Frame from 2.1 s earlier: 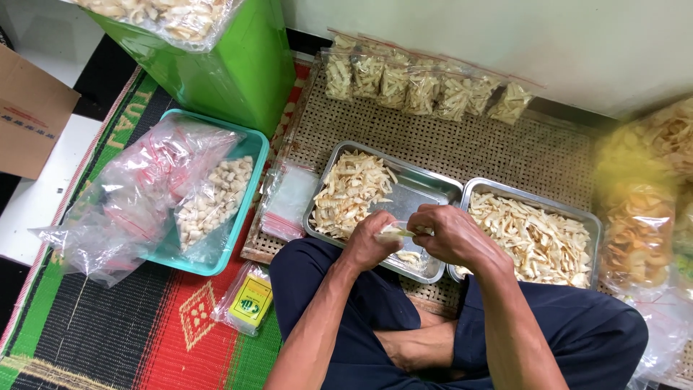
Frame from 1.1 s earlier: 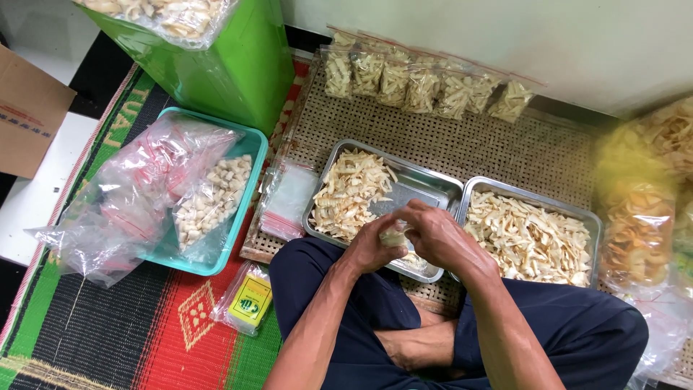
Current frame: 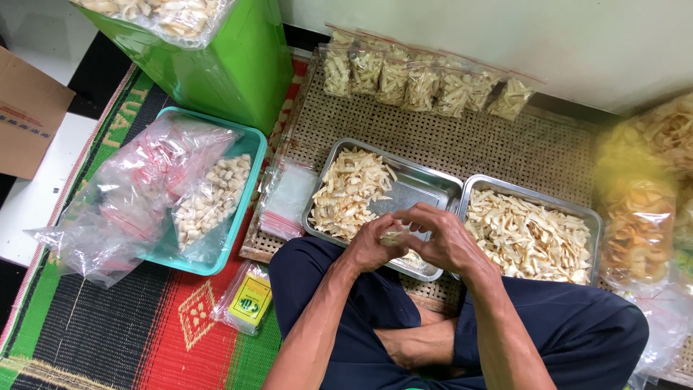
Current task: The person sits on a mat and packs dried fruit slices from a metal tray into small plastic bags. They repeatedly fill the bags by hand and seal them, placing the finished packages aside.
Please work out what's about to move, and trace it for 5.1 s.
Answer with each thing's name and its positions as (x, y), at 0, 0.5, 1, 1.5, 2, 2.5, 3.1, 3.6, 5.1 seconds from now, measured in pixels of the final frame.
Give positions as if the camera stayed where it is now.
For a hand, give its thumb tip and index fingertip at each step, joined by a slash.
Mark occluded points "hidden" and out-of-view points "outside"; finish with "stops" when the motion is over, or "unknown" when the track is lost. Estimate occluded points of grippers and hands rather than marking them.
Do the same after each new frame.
small clear zip bag of dried fruit slices: (394, 237) (396, 235) (395, 235) (394, 234) (396, 235) (397, 233) (397, 234) (402, 245) (414, 280)
left hand: (406, 252)/(402, 234) (408, 252)/(402, 234) (405, 252)/(401, 235) (407, 250)/(401, 230) (412, 251)/(404, 232) (416, 248)/(405, 231) (414, 255)/(403, 231) (418, 269)/(411, 221) (429, 302)/(419, 259)
right hand: (395, 237)/(391, 224) (412, 231)/(405, 222) (404, 223)/(402, 224) (404, 223)/(411, 236) (409, 223)/(414, 237) (415, 230)/(417, 231) (412, 244)/(413, 235) (420, 243)/(425, 238) (434, 264)/(431, 261)

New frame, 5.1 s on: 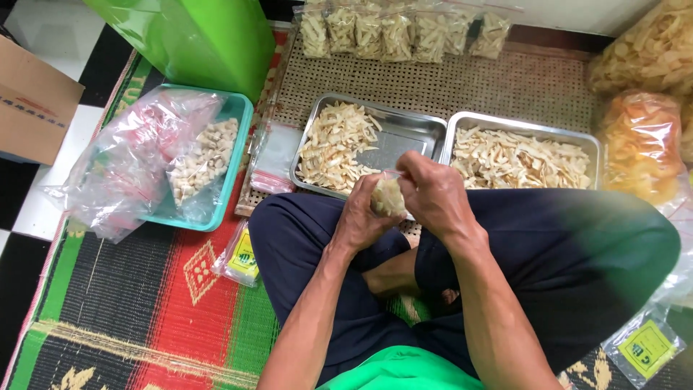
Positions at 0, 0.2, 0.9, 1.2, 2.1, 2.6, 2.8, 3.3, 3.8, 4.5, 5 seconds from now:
small clear zip bag of dried fruit slices: (388, 196) (370, 178) (366, 154) (374, 157) (380, 164) (389, 168) (388, 180) stops
left hand: (406, 218)/(391, 176) (392, 194)/(370, 161) (390, 162)/(361, 134) (395, 168)/(368, 141) (398, 174)/(377, 152) (402, 174)/(386, 147) (402, 174)/(387, 159) (382, 162)/(385, 158) (378, 164)/(379, 166) (368, 166)/(366, 169) (377, 161)/(373, 166)
right hand: (404, 176)/(400, 173) (424, 152)/(418, 151) (387, 198)/(386, 194) (401, 176)/(402, 176) (386, 157)/(390, 157) (403, 154)/(401, 150) (398, 168)/(400, 144) (400, 161)/(404, 163) (398, 168)/(401, 169) (401, 162)/(404, 163) (392, 167)/(394, 167)

